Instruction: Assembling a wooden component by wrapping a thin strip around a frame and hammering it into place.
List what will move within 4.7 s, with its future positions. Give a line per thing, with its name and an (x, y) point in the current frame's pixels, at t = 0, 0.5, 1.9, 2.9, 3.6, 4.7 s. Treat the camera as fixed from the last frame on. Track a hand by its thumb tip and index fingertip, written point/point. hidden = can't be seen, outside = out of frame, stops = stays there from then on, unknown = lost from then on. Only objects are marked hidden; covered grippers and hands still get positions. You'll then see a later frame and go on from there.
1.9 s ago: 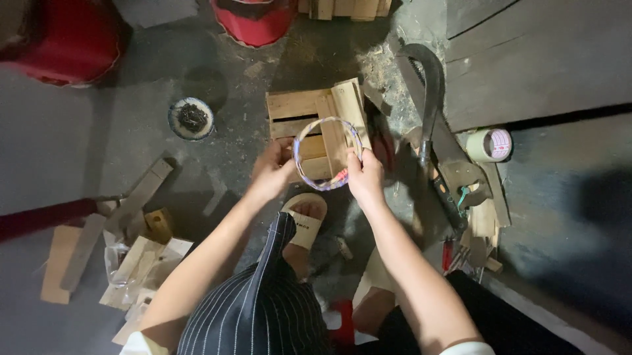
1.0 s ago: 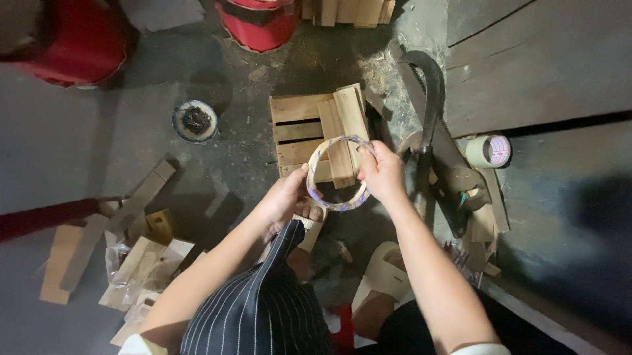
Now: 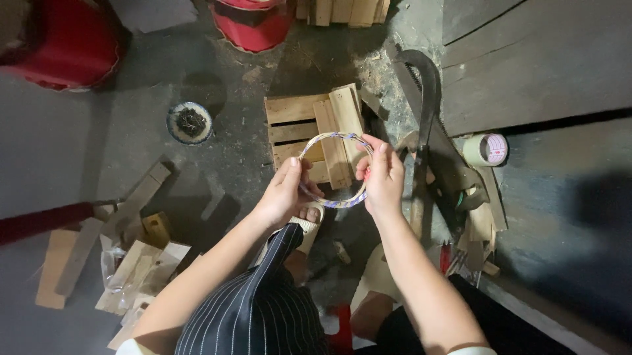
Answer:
bamboo hoop with red tie: (337, 170) (340, 170) (310, 149) (307, 147) (253, 123) (289, 134)
purple and white hoop: (338, 171) (342, 170) (324, 155) (314, 150) (257, 122) (302, 138)
stack of wooden slats: (340, 131) (340, 131) (340, 131) (340, 131) (344, 130) (399, 172)
single wooden slat: (331, 144) (331, 144) (331, 144) (331, 144) (333, 139) (386, 179)
left hand: (295, 159)/(311, 168) (295, 160)/(316, 184) (287, 151)/(284, 148) (283, 159)/(280, 161) (239, 142)/(241, 141) (269, 153)/(270, 150)
right hand: (385, 145)/(366, 136) (418, 145)/(368, 136) (355, 143)/(349, 152) (338, 151)/(339, 163) (326, 180)/(370, 137) (386, 195)/(410, 180)

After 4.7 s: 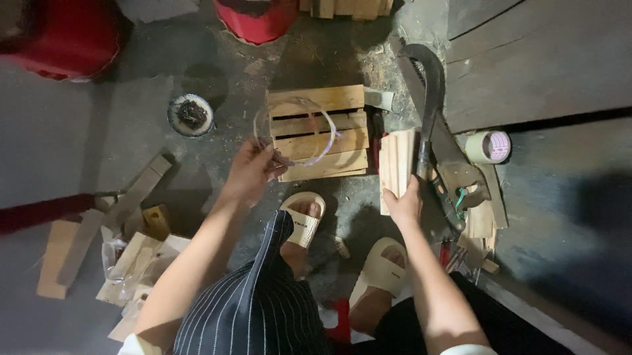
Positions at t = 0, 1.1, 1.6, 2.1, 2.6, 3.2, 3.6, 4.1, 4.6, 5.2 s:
bamboo hoop with red tie: (288, 128) (297, 136) (297, 141) (288, 141) (228, 122) (328, 151) (390, 123) (369, 123) (349, 124) (344, 131)
purple and white hoop: (301, 132) (415, 239) (430, 232) (430, 232) (430, 232) (430, 232) (430, 232) (430, 232) (430, 232) hidden
single wooden slat: (385, 175) (371, 182) (370, 181) (381, 186) (333, 154) (306, 145) (305, 145) (299, 136) (298, 135) (293, 129)
left hand: (269, 148)/(270, 145) (288, 151)/(284, 135) (299, 162)/(292, 150) (298, 147)/(307, 161) (236, 141)/(251, 151) (327, 191)/(312, 191) (294, 166)/(296, 143) (283, 150)/(286, 134) (307, 143)/(314, 139) (306, 140)/(320, 134)
right hand: (385, 191)/(410, 177) (414, 219)/(420, 213) (367, 204)/(390, 195) (384, 207)/(388, 203) (363, 161)/(357, 151) (339, 158)/(323, 161) (397, 153)/(389, 153) (365, 155)/(364, 151) (339, 152)/(338, 151) (333, 156)/(333, 151)

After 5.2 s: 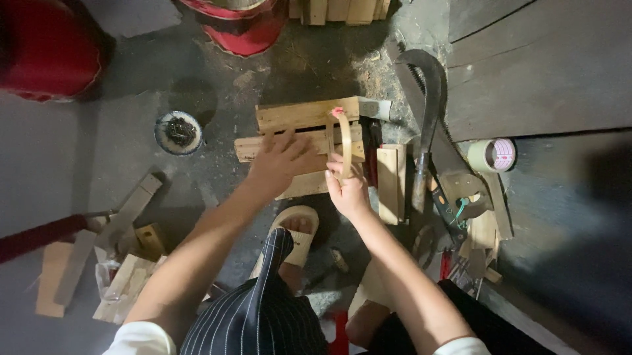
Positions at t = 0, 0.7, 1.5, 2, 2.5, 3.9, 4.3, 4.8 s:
left hand: (299, 155)/(313, 149) (313, 151)/(318, 148) (286, 158)/(291, 153) (173, 146)/(169, 145) (166, 146)/(164, 143) (183, 125)/(181, 123) (310, 155)/(314, 156) (308, 158)/(311, 146)

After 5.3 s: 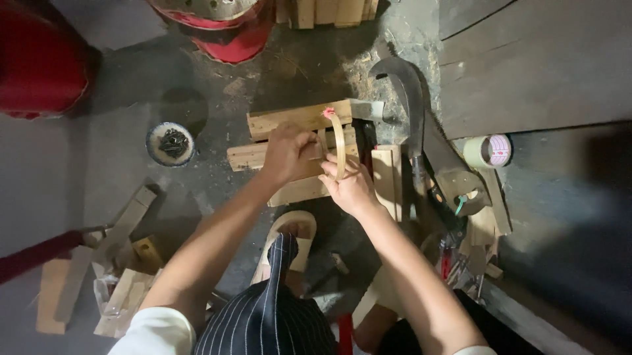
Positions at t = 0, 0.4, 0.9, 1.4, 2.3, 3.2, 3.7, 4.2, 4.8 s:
curved billhook knife: (414, 108) (414, 108) (414, 108) (414, 108) (414, 108) (427, 108) (431, 101) stops
left hand: (320, 144)/(318, 139) (325, 145)/(312, 149) (320, 155)/(312, 157) (325, 152)/(321, 147) (322, 150)/(322, 147) (322, 147)/(322, 143) (321, 146)/(323, 138) (322, 151)/(324, 144) (327, 149)/(327, 144)
right hand: (321, 175)/(322, 165) (320, 175)/(322, 166) (321, 177)/(323, 169) (320, 179)/(322, 170) (444, 181)/(447, 180) (430, 184)/(444, 176) (444, 168)/(458, 158) (409, 182)/(422, 170) (423, 170)/(428, 167)

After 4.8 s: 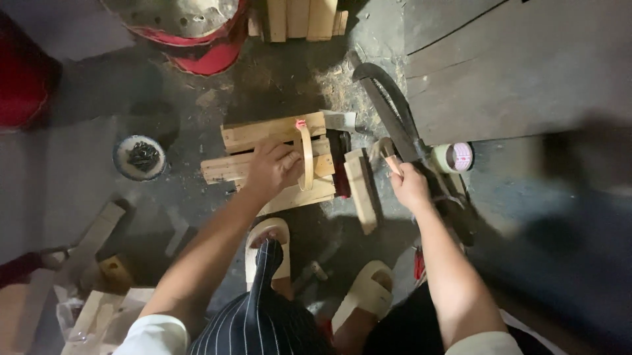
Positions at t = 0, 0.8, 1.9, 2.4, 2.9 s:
claw hammer with wooden handle: (388, 156) (357, 171) (338, 171) stops
right hand: (393, 175)/(398, 171) (358, 192)/(358, 186) (341, 188)/(340, 180) (337, 190)/(335, 181) (337, 190)/(332, 181)

